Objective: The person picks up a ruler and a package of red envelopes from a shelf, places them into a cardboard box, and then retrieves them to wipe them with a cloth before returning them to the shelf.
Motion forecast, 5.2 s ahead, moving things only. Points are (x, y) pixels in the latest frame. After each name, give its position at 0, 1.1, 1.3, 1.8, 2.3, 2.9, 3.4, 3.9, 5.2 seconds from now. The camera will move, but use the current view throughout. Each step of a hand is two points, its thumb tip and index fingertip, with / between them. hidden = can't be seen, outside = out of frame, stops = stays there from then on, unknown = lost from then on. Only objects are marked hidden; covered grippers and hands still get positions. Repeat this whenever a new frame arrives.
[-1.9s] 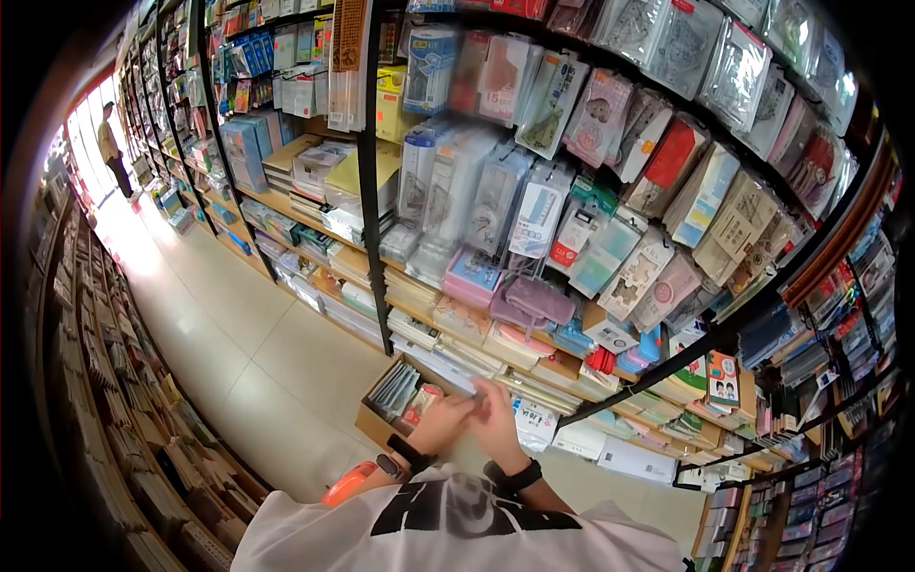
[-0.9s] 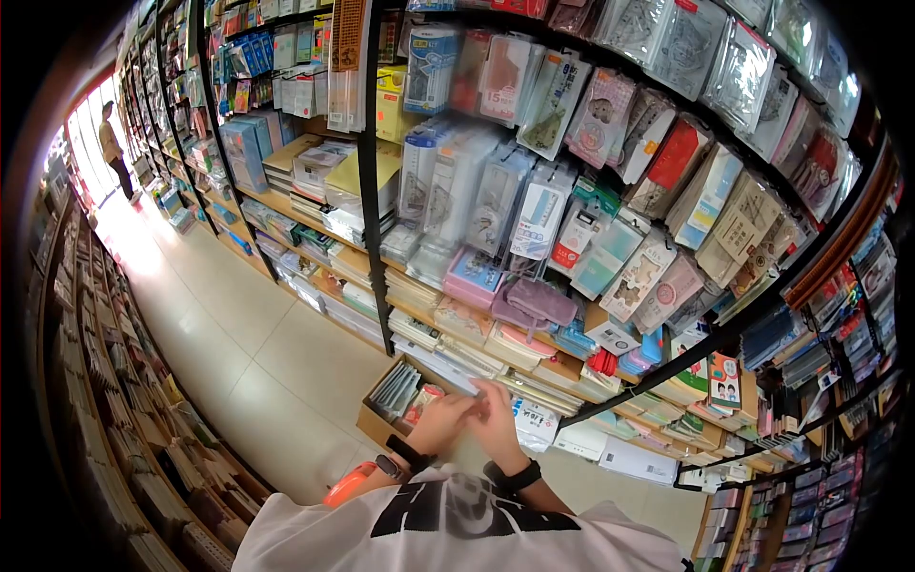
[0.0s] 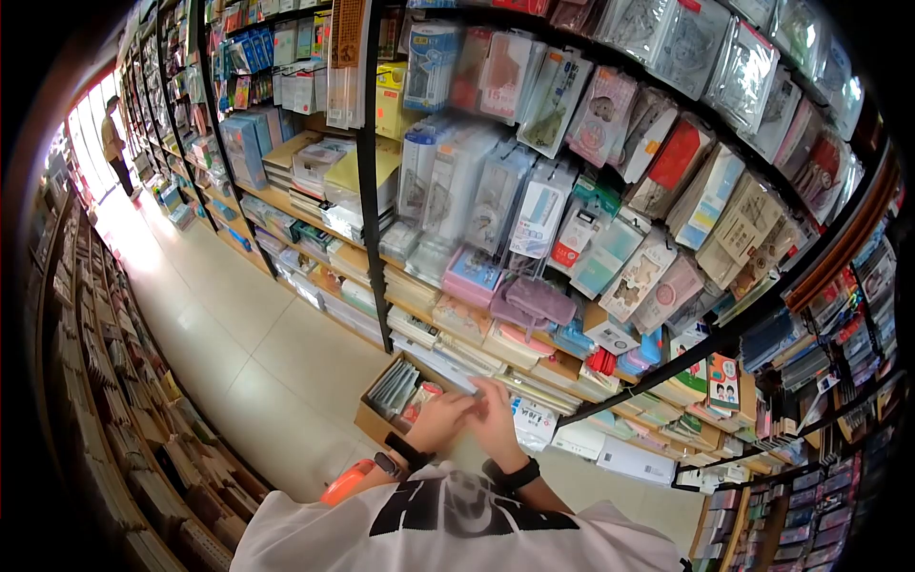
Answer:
left hand: (469, 413)/(474, 402) (468, 410)/(473, 400) (469, 410)/(473, 401) (468, 409)/(471, 402) (468, 407)/(472, 400) (482, 413)/(490, 404) (481, 374)/(478, 369) (461, 387)/(462, 382) (396, 438)/(396, 438)
right hand: (472, 411)/(473, 377) (469, 410)/(469, 377) (469, 410)/(471, 376) (470, 410)/(470, 377) (469, 409)/(469, 375) (487, 408)/(484, 372) (476, 359)/(475, 329) (458, 374)/(457, 366) (430, 420)/(433, 419)

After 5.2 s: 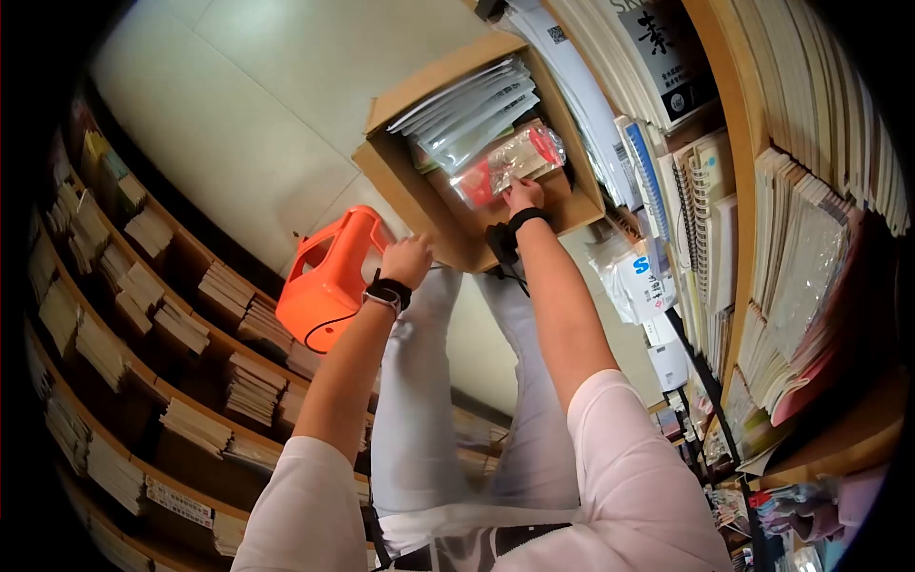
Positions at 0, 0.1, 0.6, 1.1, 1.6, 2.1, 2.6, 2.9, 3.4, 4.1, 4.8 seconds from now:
red and clear ruler set packet: (508, 163) (506, 161) (560, 401) hidden hidden hidden hidden hidden hidden hidden hidden
purple cloth: (808, 512) (808, 512) (808, 512) (808, 512) (836, 502) (824, 515) hidden hidden hidden hidden hidden
left hand: (425, 249)/(426, 240) (433, 235)/(432, 226) (395, 264)/(403, 259) unknown
right hand: (508, 176)/(515, 175) (504, 173)/(509, 172) (578, 370)/(589, 354) outside unknown

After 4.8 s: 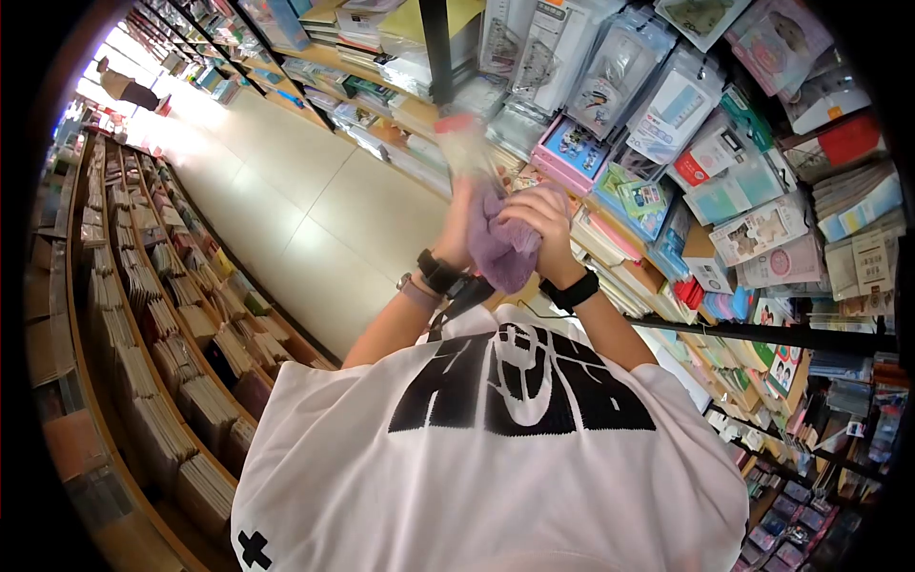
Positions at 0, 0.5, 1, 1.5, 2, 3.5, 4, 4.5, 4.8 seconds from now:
red and clear ruler set packet: (472, 169) (462, 163) (489, 175) (457, 170) (465, 177) (484, 226) (491, 214) (466, 200) (462, 196)
purple cloth: (503, 237) (561, 204) (556, 233) (523, 225) (548, 212) (515, 225) (531, 196) (514, 239) (567, 225)
left hand: (458, 168)/(502, 169) (457, 167)/(477, 163) (479, 180)/(482, 170) (477, 179)/(476, 167) (472, 184)/(490, 180) (526, 248)/(532, 215) (521, 241)/(528, 217) (433, 187)/(492, 189) (408, 181)/(467, 175)
right hand: (511, 230)/(506, 213) (566, 184)/(560, 176) (533, 200)/(537, 183) (528, 214)/(521, 192) (561, 198)/(564, 182) (528, 209)/(521, 188) (535, 187)/(527, 171) (516, 232)/(505, 216) (569, 215)/(562, 197)

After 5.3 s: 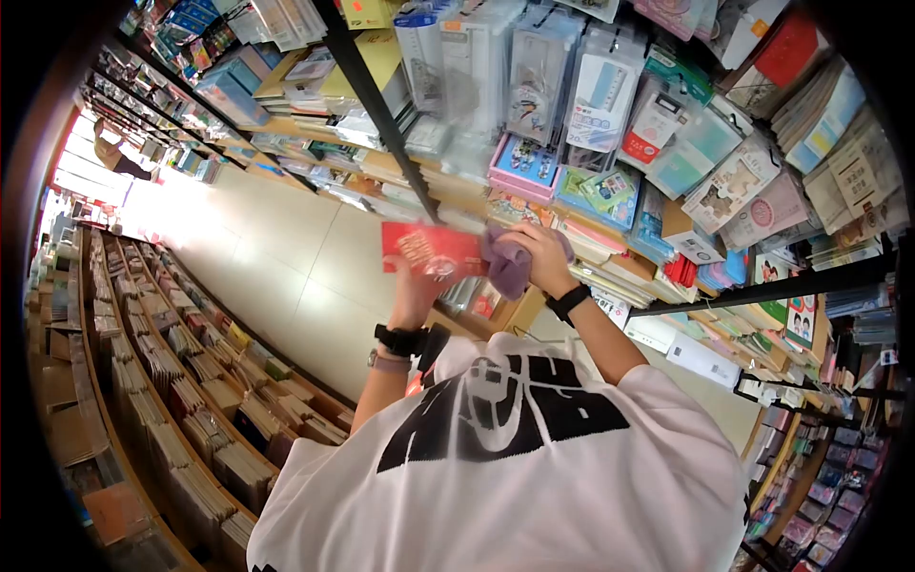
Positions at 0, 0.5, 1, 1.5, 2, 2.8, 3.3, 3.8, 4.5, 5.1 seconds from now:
red and clear ruler set packet: (433, 250) (436, 259) (440, 252) (448, 111) outside outside outside hidden hidden hidden
purple cloth: (512, 260) (603, 197) (594, 191) stops
left hand: (389, 242)/(432, 227) (388, 258)/(420, 233) (398, 249)/(439, 231) (468, 182)/(400, 118) outside outside outside (441, 53)/(442, 31) (472, 295)/(468, 301) (469, 312)/(463, 318)
right hand: (521, 249)/(505, 236) (603, 214)/(616, 183) (553, 255)/(552, 220) (450, 118)/(460, 72) unknown

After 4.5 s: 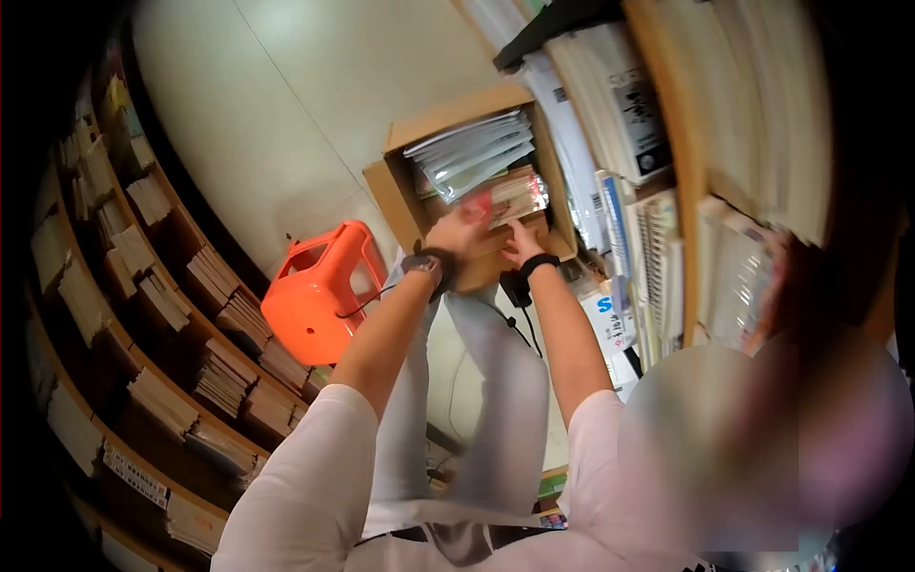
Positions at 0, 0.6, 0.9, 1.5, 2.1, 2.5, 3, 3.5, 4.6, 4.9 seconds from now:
red and clear ruler set packet: (508, 196) (502, 207) (514, 264) outside hidden hidden hidden hidden hidden hidden
left hand: (485, 217)/(468, 209) (455, 229)/(438, 222) (479, 297)/(464, 247) outside unknown
right hand: (504, 212)/(513, 215) (501, 196)/(528, 218) (501, 253)/(538, 235) (729, 571)/(768, 560) (791, 498)/(803, 499) outside unknown

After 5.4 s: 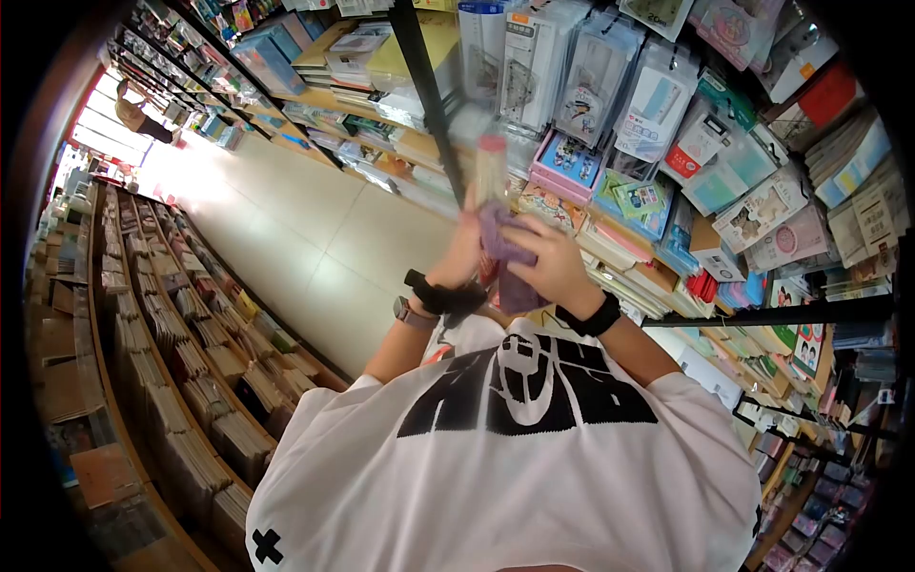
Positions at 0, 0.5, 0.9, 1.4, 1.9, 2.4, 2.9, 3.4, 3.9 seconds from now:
red and clear ruler set packet: (490, 204) (478, 175) (473, 184) (494, 221) (479, 209) (481, 208) (484, 208) (491, 214) (493, 209)
purple cloth: (512, 257) (510, 262) (514, 265) (519, 241) (519, 227) (524, 253) (523, 256) (544, 250) (544, 267)
left hand: (480, 205)/(498, 181) (454, 164)/(481, 159) (457, 176)/(475, 163) (474, 208)/(508, 205) (461, 202)/(490, 195) (476, 209)/(482, 191) (479, 212)/(493, 197) (492, 218)/(488, 195) (490, 212)/(477, 185)
right hand: (513, 259)/(498, 224) (521, 271)/(495, 245) (527, 279)/(499, 251) (528, 251)/(506, 221) (530, 237)/(510, 206) (532, 263)/(515, 232) (528, 272)/(509, 242) (541, 235)/(533, 206) (528, 238)/(528, 213)

